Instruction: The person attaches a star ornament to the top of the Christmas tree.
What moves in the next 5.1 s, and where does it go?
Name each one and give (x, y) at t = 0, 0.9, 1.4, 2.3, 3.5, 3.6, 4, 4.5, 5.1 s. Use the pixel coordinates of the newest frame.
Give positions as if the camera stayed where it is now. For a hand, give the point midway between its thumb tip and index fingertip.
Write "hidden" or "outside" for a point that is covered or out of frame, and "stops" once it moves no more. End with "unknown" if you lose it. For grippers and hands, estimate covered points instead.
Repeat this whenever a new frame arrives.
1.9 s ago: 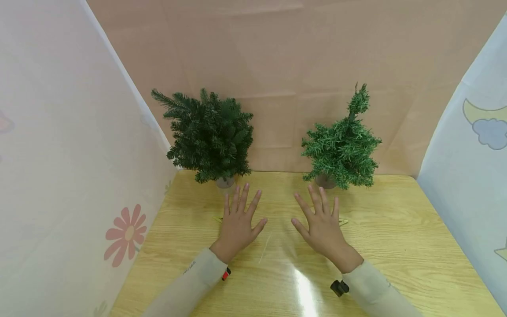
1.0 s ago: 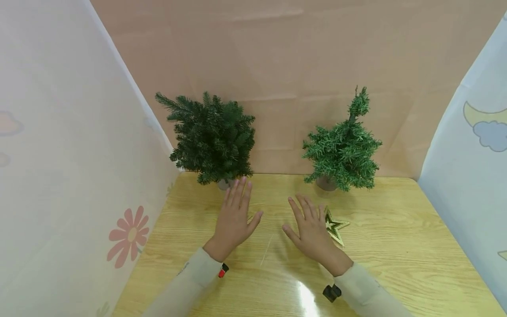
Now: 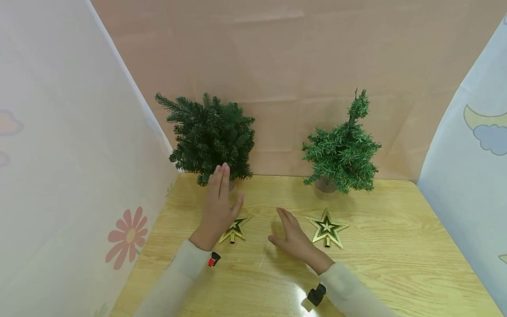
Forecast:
left hand: (237, 182) (208, 149) (207, 146) (207, 146) (205, 149) stops
right hand: (277, 224) (275, 223) (272, 224) (264, 220) (244, 226) (243, 227) (244, 227) (245, 230) (246, 235)

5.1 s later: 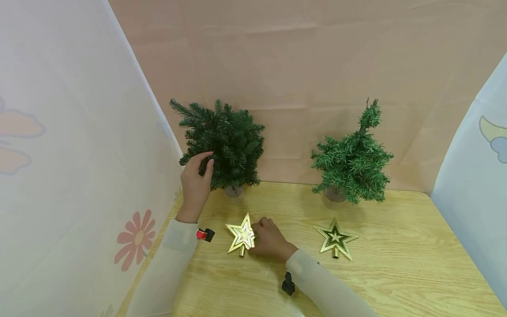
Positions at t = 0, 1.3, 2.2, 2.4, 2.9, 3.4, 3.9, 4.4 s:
gold star tree topper: (244, 234) (244, 231) (247, 227) (248, 228) (248, 228) (250, 225) (249, 226) (254, 216)
right hand: (252, 243) (252, 234) (256, 227) (257, 228) (258, 227) (260, 225) (261, 226) (266, 217)

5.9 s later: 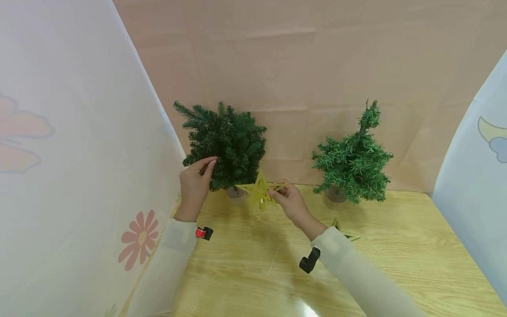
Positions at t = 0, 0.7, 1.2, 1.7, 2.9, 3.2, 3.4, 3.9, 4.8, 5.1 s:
gold star tree topper: (261, 190) (254, 168) (248, 158) (242, 140) (237, 116) (236, 109) (236, 109) (243, 99) (233, 93) (232, 93)
right hand: (274, 189) (268, 168) (263, 156) (256, 138) (251, 111) (249, 107) (249, 105) (253, 96) (246, 87) (244, 88)

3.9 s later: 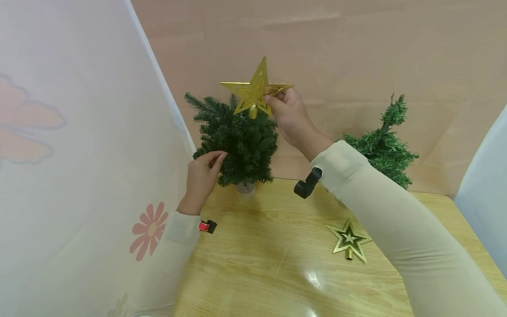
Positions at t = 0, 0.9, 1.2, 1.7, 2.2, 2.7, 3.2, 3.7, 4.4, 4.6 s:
gold star tree topper: (257, 91) (248, 85) (246, 85) (244, 87) (241, 88) (239, 90) (237, 94) (235, 96) stops
right hand: (269, 88) (261, 78) (259, 79) (258, 83) (254, 85) (253, 87) (252, 89) (250, 93) stops

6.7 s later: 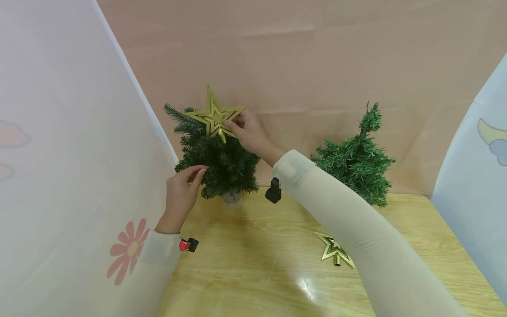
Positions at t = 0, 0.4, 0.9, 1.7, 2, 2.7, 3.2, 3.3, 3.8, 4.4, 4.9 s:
right hand: (228, 119) (229, 118) (231, 113) (229, 110) (230, 109) (231, 114) (231, 118) (231, 119) (233, 117) stops

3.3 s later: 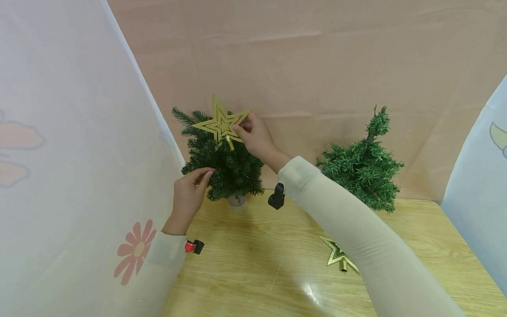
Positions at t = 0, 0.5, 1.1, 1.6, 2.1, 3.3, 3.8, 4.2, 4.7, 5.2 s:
right hand: (237, 122) (239, 120) (241, 117) (241, 119) (242, 117) (244, 109) (244, 112) (245, 111) (246, 105) (247, 106)

